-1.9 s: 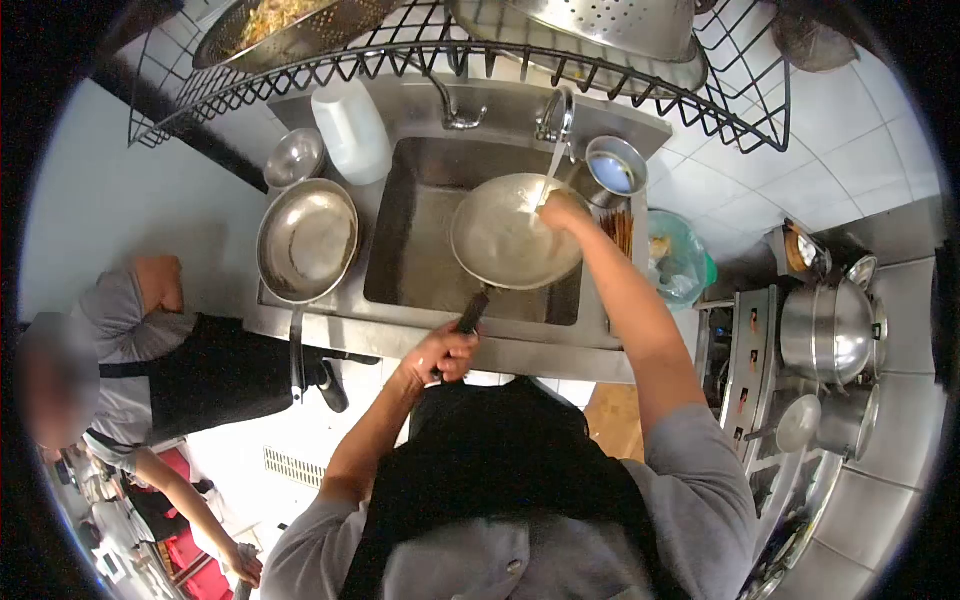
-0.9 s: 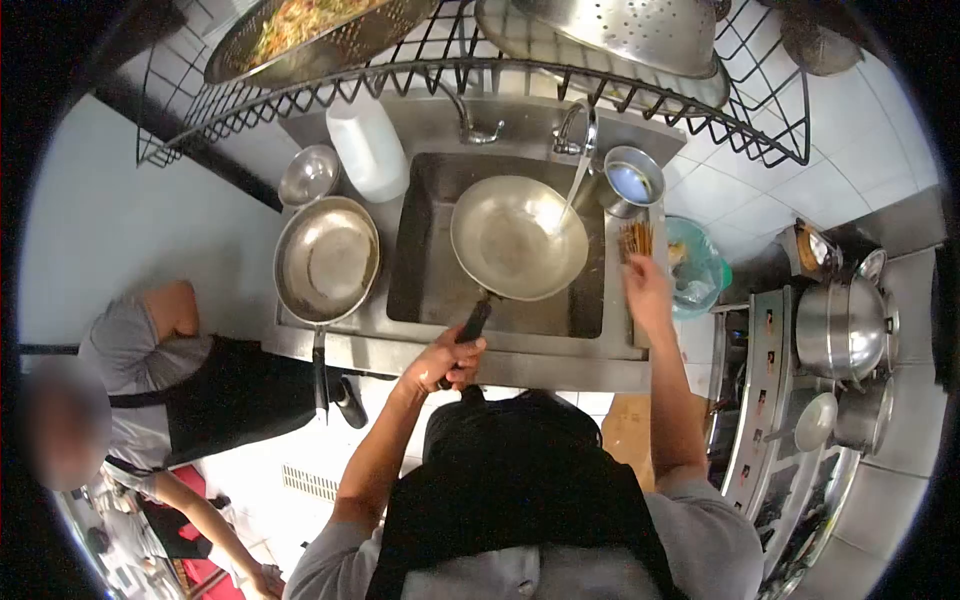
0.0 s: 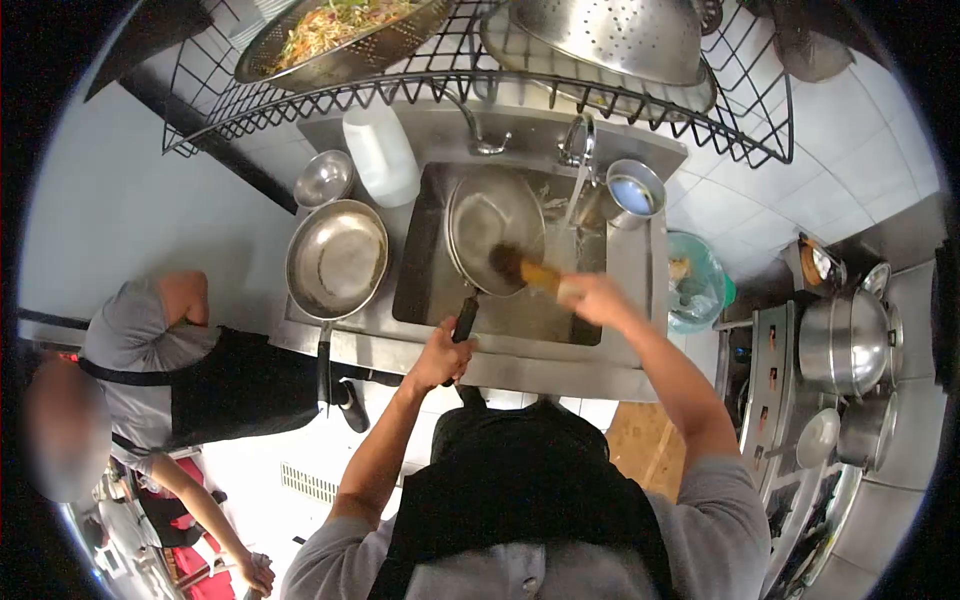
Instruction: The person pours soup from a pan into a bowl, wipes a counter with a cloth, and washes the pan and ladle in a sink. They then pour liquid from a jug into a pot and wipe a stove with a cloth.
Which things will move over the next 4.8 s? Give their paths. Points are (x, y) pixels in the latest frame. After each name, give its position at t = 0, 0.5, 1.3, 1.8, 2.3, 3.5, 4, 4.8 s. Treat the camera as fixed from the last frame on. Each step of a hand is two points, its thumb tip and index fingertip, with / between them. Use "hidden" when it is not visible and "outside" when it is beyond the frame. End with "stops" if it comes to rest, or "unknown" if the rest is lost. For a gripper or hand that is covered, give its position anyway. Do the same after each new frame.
silver frying pan with black handle: (494, 231) (499, 219) (548, 247) (553, 245) (545, 244) (528, 249) (480, 223) (555, 261)
bamboo wok brush: (533, 271) (542, 282) (561, 284) (600, 277) (611, 243) (571, 251) (642, 308) (608, 286)
left hand: (475, 342)/(469, 331) (482, 332)/(474, 324) (519, 343)/(505, 348) (515, 346)/(509, 348) (513, 351)/(506, 348) (502, 351)/(494, 347) (453, 331)/(439, 312) (514, 374)/(515, 359)
right hand: (566, 292)/(568, 266) (566, 293)/(573, 294) (584, 272)/(581, 266) (607, 264)/(612, 265) (618, 259)/(623, 252) (577, 279)/(576, 259) (642, 349)/(650, 326) (623, 282)/(625, 273)

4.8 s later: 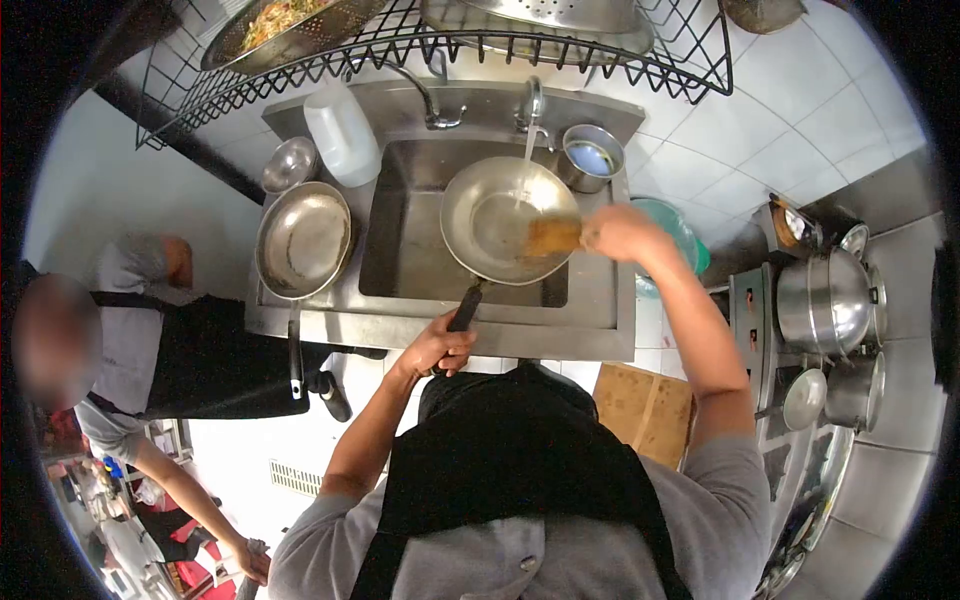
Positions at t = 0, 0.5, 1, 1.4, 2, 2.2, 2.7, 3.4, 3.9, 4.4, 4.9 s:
silver frying pan with black handle: (510, 219) (514, 220) (473, 207) (397, 197) (292, 243) (293, 240) (300, 241) (319, 251) (406, 204) (463, 219) (456, 269)
steel frying pan with browned underside: (303, 240) (303, 240) (303, 240) (303, 240) (303, 240) (303, 240) (303, 240) (377, 246) (448, 192) (506, 214) (529, 269)
bamboo wok brush: (559, 235) (508, 213) (618, 241) (600, 252) stops
left hand: (476, 333)/(477, 320) (475, 332)/(468, 327) (420, 304)/(412, 279) (373, 326)/(363, 313) (313, 346)/(309, 350) (306, 343)/(305, 347) (297, 340)/(287, 326) (355, 353)/(351, 355) (433, 339)/(443, 330) (480, 375)/(488, 363) (471, 406)/(464, 410)
right hand: (579, 235)/(582, 227) (544, 228)/(542, 210) (643, 271)/(646, 252) (600, 304)/(612, 275) (557, 239)/(554, 230) (523, 183)/(514, 188) (539, 155)/(532, 157) (541, 163)/(544, 153) (572, 283)/(569, 272) (590, 295)/(584, 284) (574, 155)/(567, 157)

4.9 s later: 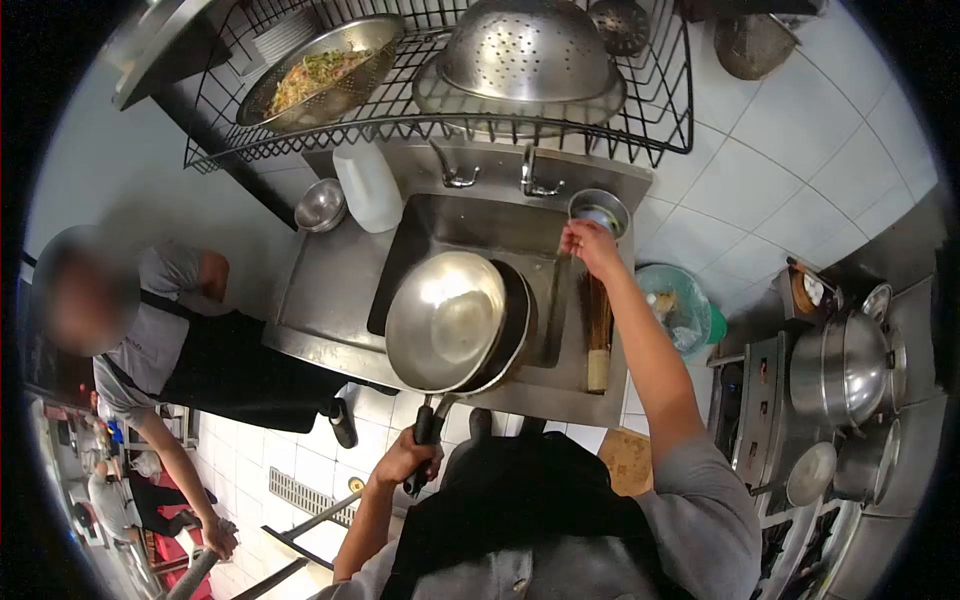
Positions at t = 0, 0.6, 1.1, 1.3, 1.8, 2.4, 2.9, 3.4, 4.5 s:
silver frying pan with black handle: (444, 322) (461, 338) (460, 345) (474, 348) (703, 458) (798, 490) (817, 476) (812, 483) (812, 485)
steel frying pan with browned underside: (507, 330) (491, 396) (510, 402) (518, 404) (690, 487) (777, 529) (833, 445) stops
left hand: (439, 448)/(433, 451) (430, 446)/(428, 424) (428, 450)/(423, 461) (437, 462)/(428, 468) (578, 510)/(576, 501) (742, 508)/(744, 499) (778, 492)/(780, 483) (774, 502)/(771, 498) (778, 491)/(789, 470)
right hand: (571, 220)/(566, 222) (567, 185)/(560, 186) (612, 373)/(606, 373) (636, 440)/(633, 440) outside outside outside outside/(593, 596) (660, 583)/(655, 580)

